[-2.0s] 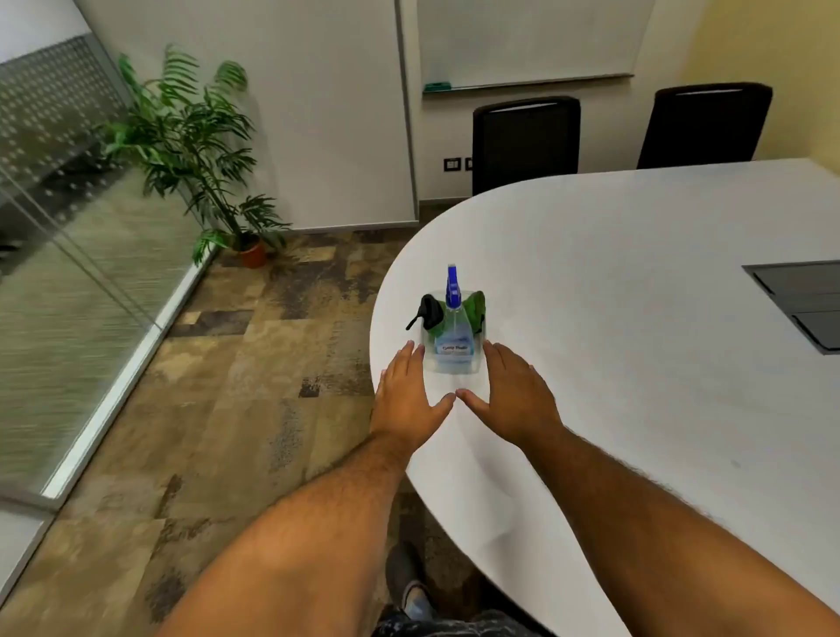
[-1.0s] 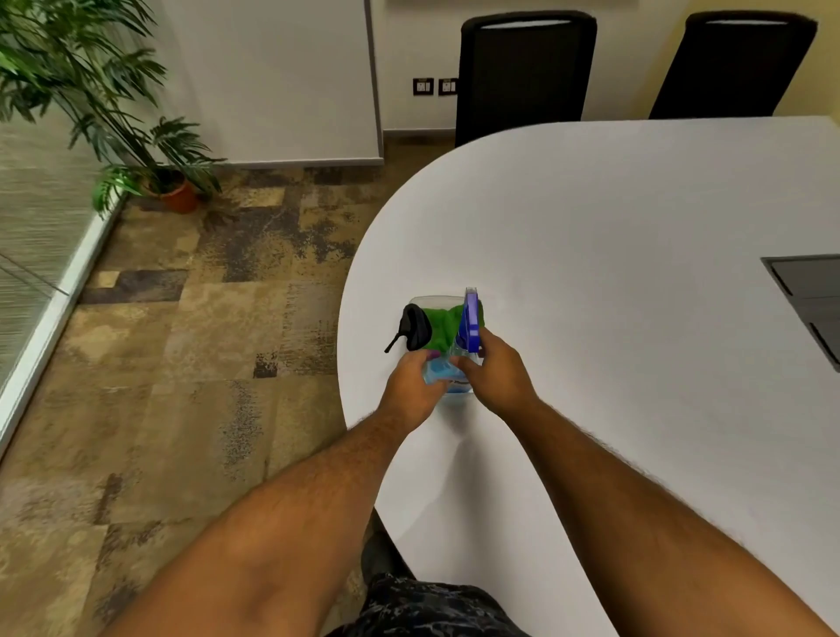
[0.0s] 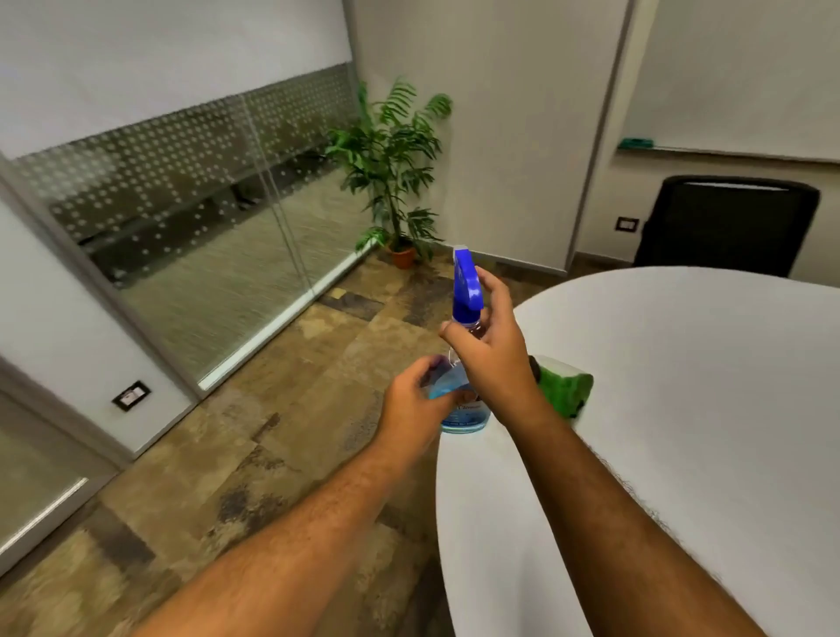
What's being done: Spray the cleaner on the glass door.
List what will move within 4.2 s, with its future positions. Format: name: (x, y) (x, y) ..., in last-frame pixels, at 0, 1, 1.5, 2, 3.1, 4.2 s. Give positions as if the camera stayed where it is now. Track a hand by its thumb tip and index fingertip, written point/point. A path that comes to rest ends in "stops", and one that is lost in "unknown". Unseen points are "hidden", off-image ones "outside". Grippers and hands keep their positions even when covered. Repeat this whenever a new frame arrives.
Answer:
glass cleaner spray bottle with blue nozzle: (462, 361) outside outside outside outside outside
left hand: (468, 390)/(452, 361) outside outside outside outside outside
right hand: (447, 328)/(470, 271) outside outside outside outside outside

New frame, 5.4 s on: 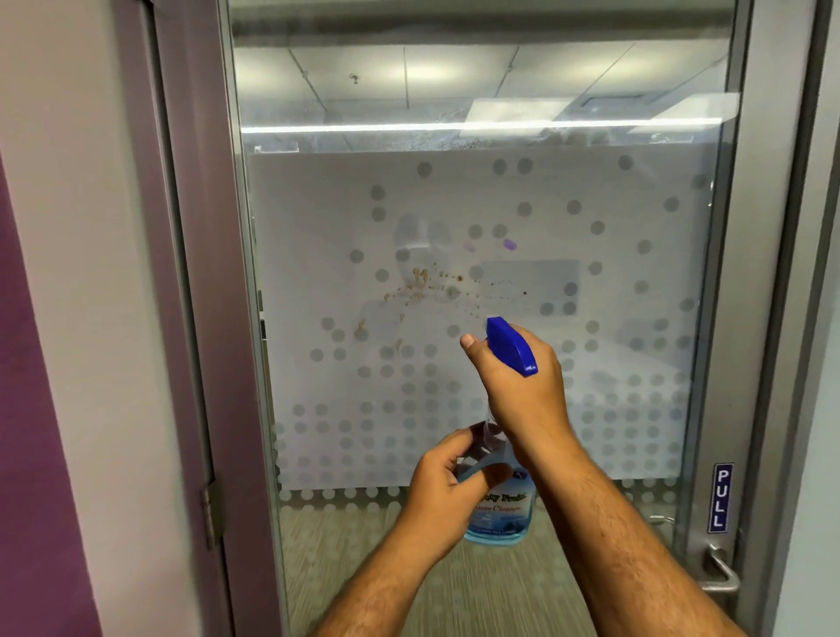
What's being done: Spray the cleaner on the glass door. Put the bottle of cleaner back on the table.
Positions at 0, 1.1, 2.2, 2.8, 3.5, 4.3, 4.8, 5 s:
glass cleaner spray bottle with blue nozzle: (497, 444) (462, 470) hidden hidden hidden hidden hidden hidden
left hand: (504, 456)/(503, 425) (474, 495)/(472, 470) outside unknown
right hand: (470, 335)/(486, 360) (439, 372)/(449, 389) unknown

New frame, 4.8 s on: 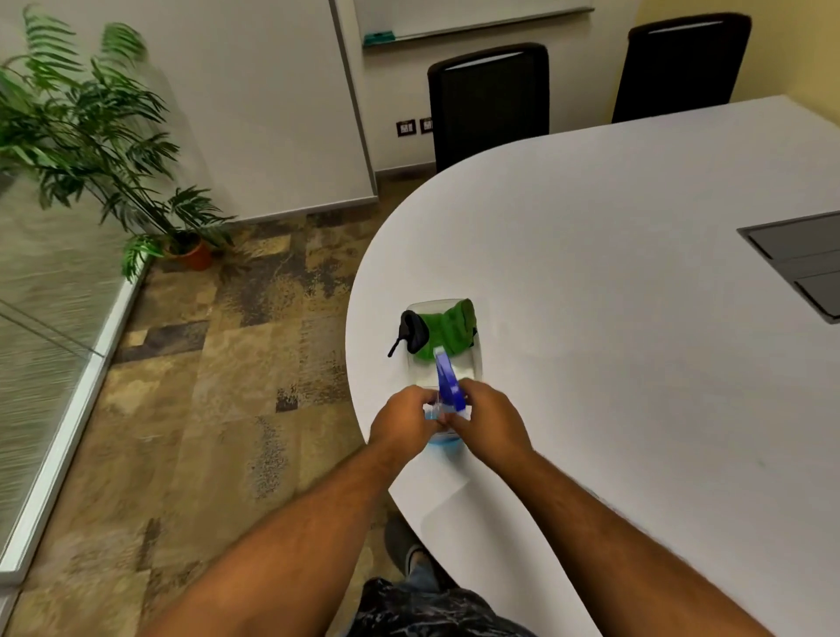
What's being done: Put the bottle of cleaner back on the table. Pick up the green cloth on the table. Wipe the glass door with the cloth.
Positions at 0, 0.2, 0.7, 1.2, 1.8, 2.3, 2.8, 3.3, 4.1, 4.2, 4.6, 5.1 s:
green cloth with black trim: (440, 330) (440, 330) (440, 330) (440, 330) (427, 276) (322, 303) (142, 450) outside outside outside hidden hidden
left hand: (450, 419)/(442, 399) (450, 418)/(437, 397) (425, 432)/(423, 402) (409, 405)/(406, 394) (404, 370)/(404, 367) (316, 321)/(288, 298) outside/(61, 424) outside outside outside unknown
right hand: (438, 411)/(449, 385) (446, 413)/(448, 387) (473, 371)/(461, 357) (464, 362)/(449, 339) (451, 274)/(435, 251) (326, 234)/(289, 219) (130, 379)/(90, 429) outside outside outside unknown

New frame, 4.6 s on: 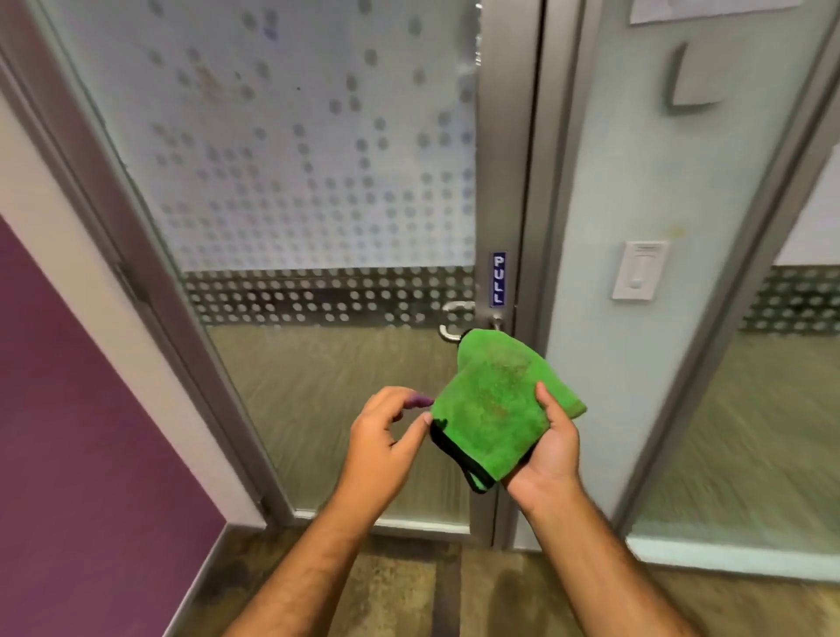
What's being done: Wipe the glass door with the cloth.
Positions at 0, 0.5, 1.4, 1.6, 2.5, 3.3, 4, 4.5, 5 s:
green cloth with black trim: (500, 405) (392, 270) (330, 79) (341, 77) (269, 194) (250, 133) (257, 50) (328, 227) (291, 230)
left hand: (428, 414)/(432, 401) (289, 264)/(277, 237) (140, 78)/(98, 32) (131, 82)/(99, 41) (145, 121)/(120, 81) (178, 153)/(145, 113) (186, 159)/(154, 119) (217, 205)/(193, 166) (221, 208)/(200, 172)
right hand: (530, 388)/(500, 381) (389, 251)/(375, 251) (266, 91)/(293, 40) (291, 95)/(299, 35) (251, 220)/(218, 175) (218, 185)/(193, 131) (199, 70)/(206, 14) (291, 247)/(298, 216) unknown

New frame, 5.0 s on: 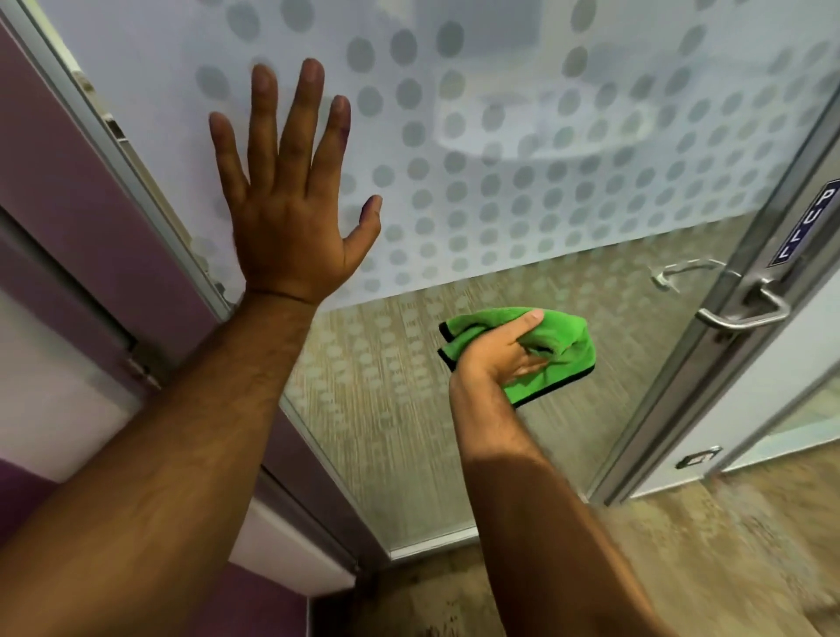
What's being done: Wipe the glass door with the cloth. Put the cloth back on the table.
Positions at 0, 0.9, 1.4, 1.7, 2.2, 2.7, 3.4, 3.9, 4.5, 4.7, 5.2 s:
green cloth with black trim: (497, 203) (378, 239) outside (493, 20) outside (478, 45) (486, 476) (546, 475) (652, 473) (688, 489) (779, 552)
left hand: (365, 184)/(317, 99) (270, 138)/(247, 33) outside (242, 4)/outside (282, 23)/outside (312, 93)/outside (426, 366)/(422, 323) (469, 432)/(470, 427) (599, 461)/(591, 441) (673, 517)/(612, 455) (733, 610)/(682, 520)

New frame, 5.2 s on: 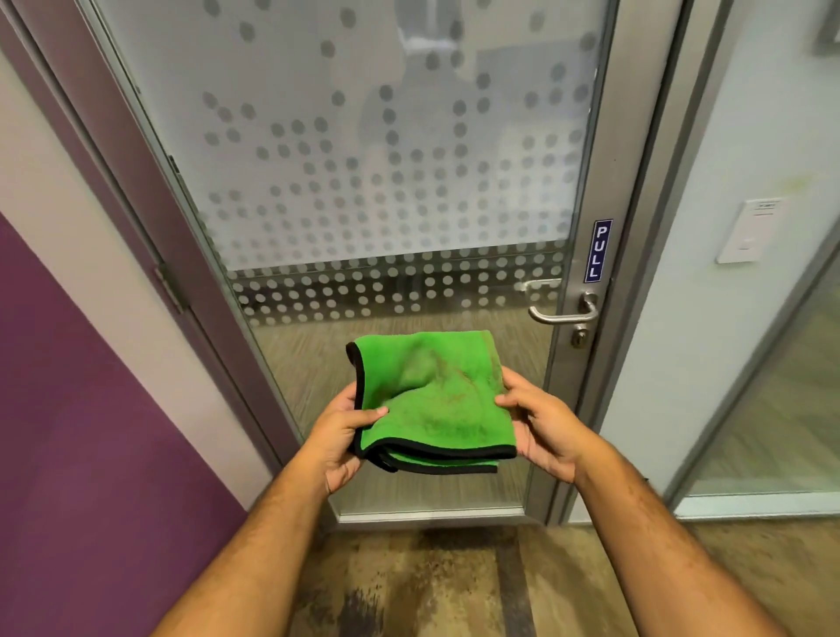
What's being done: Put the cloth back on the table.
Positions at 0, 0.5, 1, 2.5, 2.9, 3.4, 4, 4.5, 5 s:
green cloth with black trim: (432, 401) (407, 510) outside hidden hidden hidden hidden hidden hidden
left hand: (390, 418)/(393, 381) (355, 488)/(362, 479) outside unknown
right hand: (493, 403)/(471, 373) (475, 489)/(450, 478) outside unknown

